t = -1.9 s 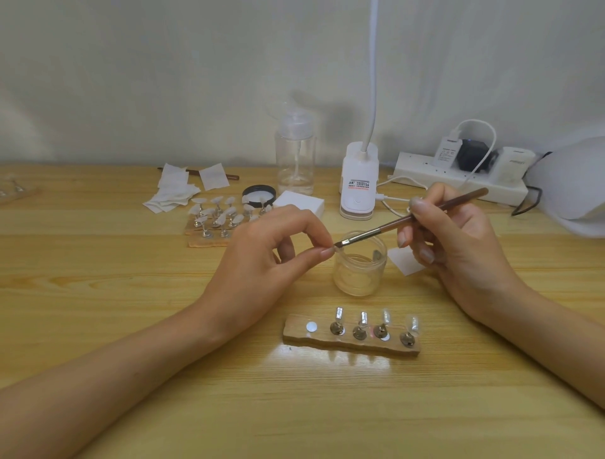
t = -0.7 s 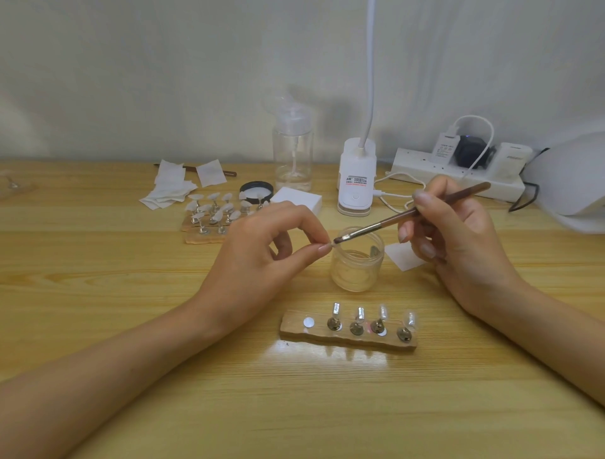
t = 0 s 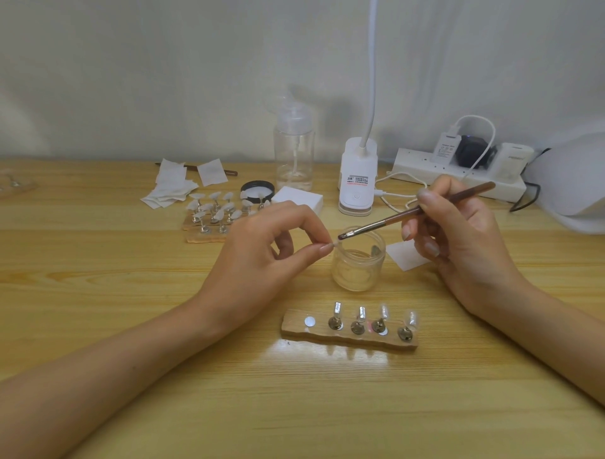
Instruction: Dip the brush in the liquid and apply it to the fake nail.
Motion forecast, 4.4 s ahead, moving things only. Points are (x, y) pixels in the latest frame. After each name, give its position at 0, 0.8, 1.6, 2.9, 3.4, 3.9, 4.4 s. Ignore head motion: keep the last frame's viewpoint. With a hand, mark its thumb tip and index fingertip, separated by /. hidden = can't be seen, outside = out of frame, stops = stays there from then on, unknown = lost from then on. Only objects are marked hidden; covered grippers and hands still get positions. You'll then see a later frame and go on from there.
brown-handled nail brush: (416, 211) (421, 215) (423, 213) (449, 206) (453, 211) (459, 208) (484, 223)
fake nail on metal peg: (336, 243) (337, 245) (335, 246) (308, 329) stops
left hand: (328, 248)/(327, 250) (329, 250)/(328, 250) (331, 254)/(331, 248) (304, 343)/(313, 290) (358, 292)/(347, 175) (350, 285)/(339, 198) (347, 284)/(341, 203)
right hand: (416, 187)/(433, 207) (419, 191)/(429, 211) (422, 189)/(436, 210) (451, 186)/(464, 204) (451, 188)/(461, 206) (458, 186)/(470, 204) (465, 207)/(466, 196)

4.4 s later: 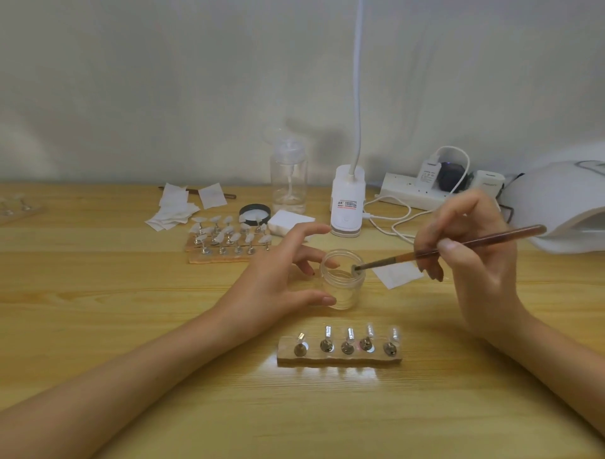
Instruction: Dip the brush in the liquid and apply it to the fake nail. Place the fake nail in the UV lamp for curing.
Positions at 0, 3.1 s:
brown-handled nail brush: (450, 249) (447, 329)
right hand: (436, 235)/(435, 225) outside

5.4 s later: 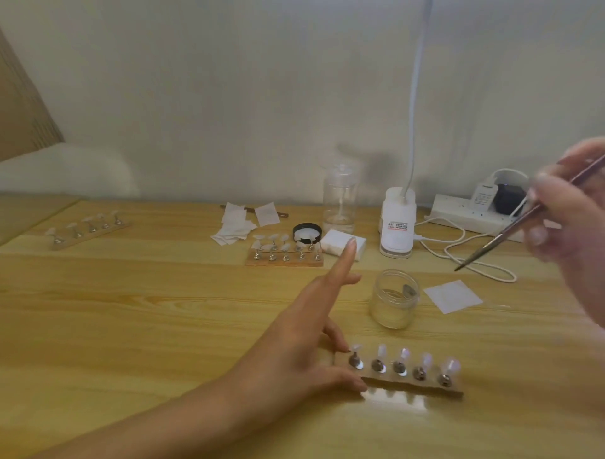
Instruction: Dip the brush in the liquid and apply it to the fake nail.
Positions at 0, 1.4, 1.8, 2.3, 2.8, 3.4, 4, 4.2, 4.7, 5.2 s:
brown-handled nail brush: hidden (485, 261) (456, 252) (436, 268) (459, 257) (467, 260) (466, 255) (458, 259) (448, 263) (453, 262)
fake nail on metal peg: (355, 357) (355, 357) (342, 345) (338, 307) (365, 244) (369, 273) (370, 276) (373, 279) stops

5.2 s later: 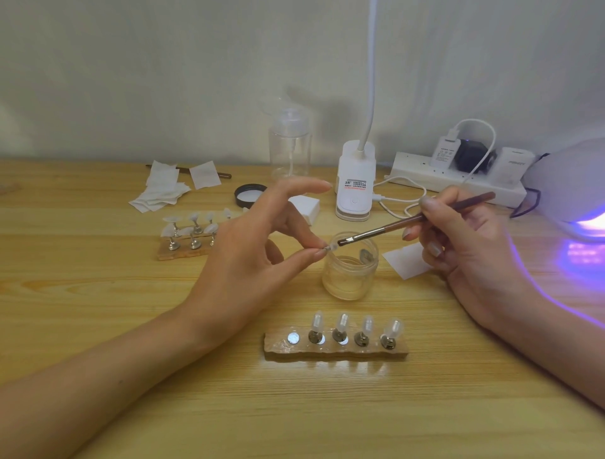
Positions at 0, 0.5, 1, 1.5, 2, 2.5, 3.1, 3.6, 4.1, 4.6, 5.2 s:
left hand: (327, 246)/(328, 181) (326, 246)/(334, 180) (326, 247)/(326, 200) (324, 247)/(322, 207) (324, 248)/(322, 209) (325, 247)/(327, 206) stops

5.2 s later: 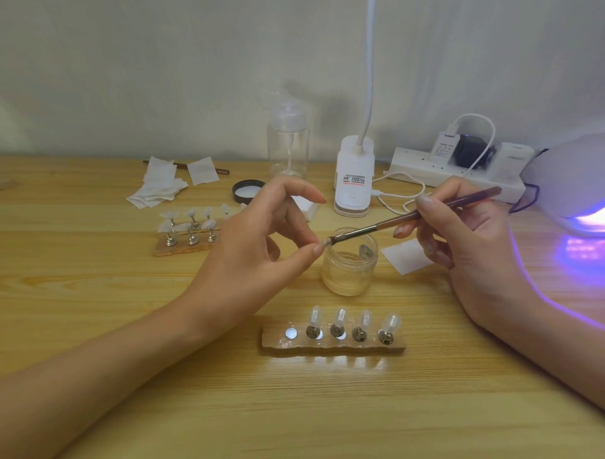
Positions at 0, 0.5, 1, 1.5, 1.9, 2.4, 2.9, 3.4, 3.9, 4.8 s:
right hand: (419, 189)/(430, 208) (427, 185)/(439, 206) (430, 188)/(434, 207) (424, 187)/(436, 209) (428, 183)/(443, 209) (426, 187)/(436, 209) stops

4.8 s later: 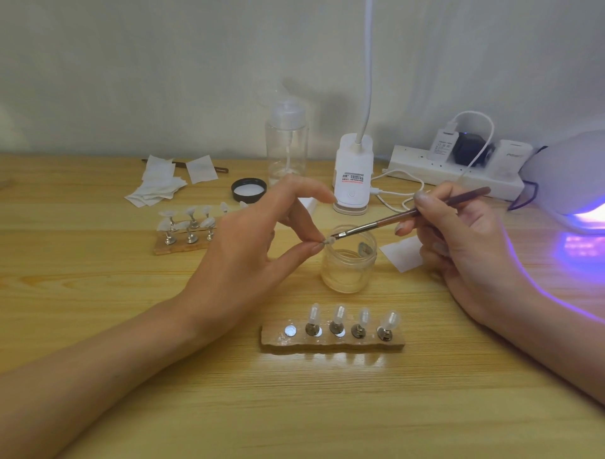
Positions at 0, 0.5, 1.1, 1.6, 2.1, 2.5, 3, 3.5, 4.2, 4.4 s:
fake nail on metal peg: (328, 241) (326, 242) (326, 242) (325, 243) (326, 242) (326, 242) (325, 242) (327, 241) (288, 330) (288, 326)
left hand: (322, 242)/(330, 195) (322, 243)/(330, 198) (323, 243)/(330, 195) (326, 242)/(331, 193) (325, 239)/(325, 192) (324, 239)/(323, 192) (324, 239)/(322, 192) (325, 241)/(317, 188) (297, 327)/(289, 201) (300, 323)/(291, 203)

